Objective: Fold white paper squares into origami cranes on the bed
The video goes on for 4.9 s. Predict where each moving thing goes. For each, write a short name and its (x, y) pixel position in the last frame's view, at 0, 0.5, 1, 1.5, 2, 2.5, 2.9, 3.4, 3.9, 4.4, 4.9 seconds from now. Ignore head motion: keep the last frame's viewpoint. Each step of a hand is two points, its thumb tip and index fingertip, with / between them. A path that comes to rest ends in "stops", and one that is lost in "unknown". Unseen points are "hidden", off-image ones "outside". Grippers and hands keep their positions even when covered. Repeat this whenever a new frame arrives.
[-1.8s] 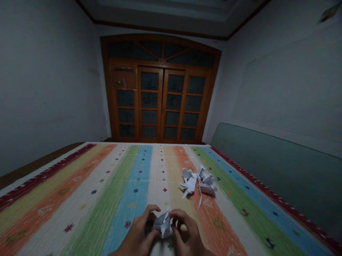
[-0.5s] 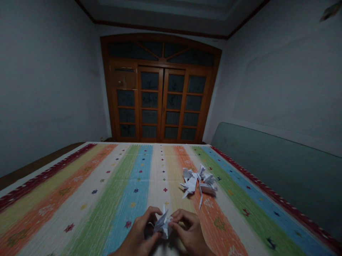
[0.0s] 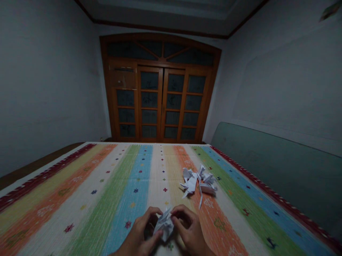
white origami paper (crane / square sheet): (164, 225) (163, 230) (165, 240) (164, 232) (165, 233) (164, 231) (165, 234) (167, 234) (168, 233) (170, 234) (163, 217)
left hand: (162, 232)/(163, 220) (160, 231)/(165, 223) (163, 239)/(167, 231) (158, 232)/(165, 225) (157, 234)/(166, 227) (157, 231)/(159, 220) (158, 235)/(163, 227) (157, 235)/(165, 232) (157, 236)/(168, 231) (158, 237)/(168, 232) (159, 221)/(158, 216)
right hand: (172, 216)/(171, 217) (172, 217)/(170, 218) (169, 221)/(171, 215) (166, 224)/(167, 222) (166, 222)/(168, 218) (166, 222)/(166, 216) (165, 222)/(166, 226) (168, 218)/(170, 222) (168, 218)/(171, 222) (170, 219)/(170, 223) (173, 213)/(172, 208)

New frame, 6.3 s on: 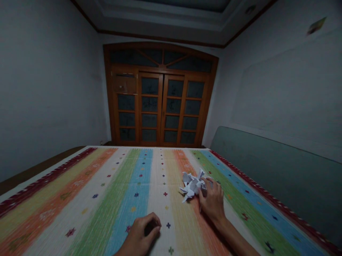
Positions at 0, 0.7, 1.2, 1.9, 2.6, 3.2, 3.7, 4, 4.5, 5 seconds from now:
white origami paper (crane / square sheet): (198, 186) (197, 190) (197, 190) (197, 190) (196, 191) (169, 217) (165, 233) (169, 232) (170, 226) (167, 221)
left hand: (159, 228)/(160, 232) (157, 247)/(160, 214) (156, 250)/(160, 215) (152, 247)/(161, 218) (146, 231)/(154, 228) (152, 231)/(156, 214) (151, 232)/(156, 233) (158, 236)/(164, 234) (167, 248)/(169, 221) (162, 224)/(162, 218)
right hand: (202, 187)/(200, 180) (166, 252)/(163, 215) (166, 250)/(162, 215) (188, 205)/(181, 203) (201, 195)/(192, 187) (176, 216)/(174, 208) (169, 232)/(166, 221) (164, 242)/(164, 219) (167, 233)/(166, 221) (172, 221)/(176, 201)

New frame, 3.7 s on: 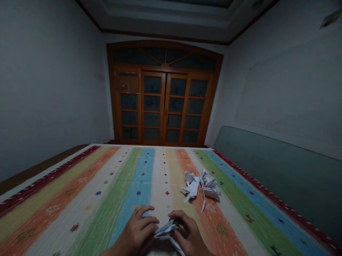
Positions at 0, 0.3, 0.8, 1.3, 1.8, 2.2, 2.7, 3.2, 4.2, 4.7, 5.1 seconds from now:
white origami paper (crane / square sheet): (167, 232) (171, 231) (172, 225) (169, 220) (166, 222) (167, 221) (167, 221) (166, 221) (165, 228) stops
left hand: (153, 230)/(158, 232) (160, 235)/(165, 233) (169, 247)/(171, 220) (164, 223)/(164, 217) unknown
right hand: (171, 231)/(168, 220) (166, 241)/(166, 218) (169, 232)/(168, 220) (174, 220)/(179, 200) (171, 225)/(174, 215) (170, 228)/(175, 205) (176, 224)/(174, 200) (175, 223)/(175, 203) (169, 235)/(172, 209) (168, 232)/(167, 222) (174, 224)/(174, 236)

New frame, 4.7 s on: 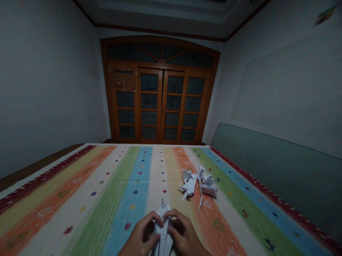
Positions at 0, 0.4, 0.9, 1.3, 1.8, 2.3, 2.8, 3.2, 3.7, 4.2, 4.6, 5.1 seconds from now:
right hand: (165, 231)/(164, 221) (170, 222)/(171, 235) (166, 226)/(167, 218) (169, 222)/(164, 229) (164, 226)/(164, 211) (164, 232)/(162, 219) (173, 226)/(167, 226) (172, 223)/(169, 206) (165, 229)/(165, 213) (170, 221)/(170, 208) (166, 229)/(170, 203) (166, 243)/(163, 228)

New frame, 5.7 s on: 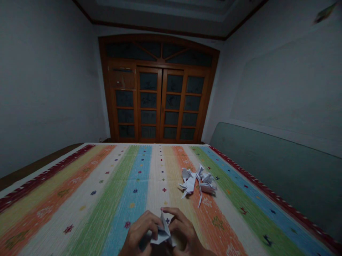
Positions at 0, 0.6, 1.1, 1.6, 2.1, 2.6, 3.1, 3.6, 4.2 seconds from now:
white origami paper (crane / square sheet): (162, 232) (164, 228) (165, 224) (162, 229) (157, 228) (155, 228) (162, 231) (160, 224) (163, 225)
left hand: (156, 235)/(157, 246) (156, 225)/(157, 224) (157, 224)/(157, 207) (159, 229)/(160, 216) (159, 225)/(154, 215) (160, 222)/(154, 212) (161, 225)/(156, 217) (151, 208)/(154, 213) (154, 214)/(155, 214)
right hand: (170, 247)/(166, 240) (170, 222)/(172, 225) (169, 215)/(172, 212) (170, 220)/(165, 211) (168, 244)/(157, 211) outside/(155, 207) (168, 225)/(164, 217) (176, 208)/(177, 195) (172, 209)/(172, 200)

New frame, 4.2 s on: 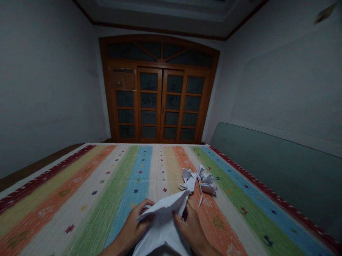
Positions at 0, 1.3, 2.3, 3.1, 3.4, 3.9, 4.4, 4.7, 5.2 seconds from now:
white origami paper (crane / square sheet): (164, 225) (159, 221) (161, 223) (161, 221) (161, 221) (156, 219) (144, 222) stops
white paper crane: (190, 183) (190, 183) (190, 183) (190, 184) (195, 189) (168, 211) (169, 215) (167, 215) (167, 212)
left hand: (154, 214)/(156, 214) (140, 204)/(141, 198) (156, 232)/(161, 205) (152, 222)/(155, 202) (150, 223)/(157, 206) (154, 224)/(163, 207) (160, 219)/(163, 215) (158, 223)/(164, 210) (160, 225)/(166, 212)
right hand: (172, 209)/(173, 200) (175, 212)/(170, 213) (171, 224)/(167, 204) (193, 189)/(189, 189) (195, 191)/(192, 188) (175, 207)/(174, 208) (166, 225)/(172, 198) (165, 218)/(175, 189) (169, 212)/(177, 190)

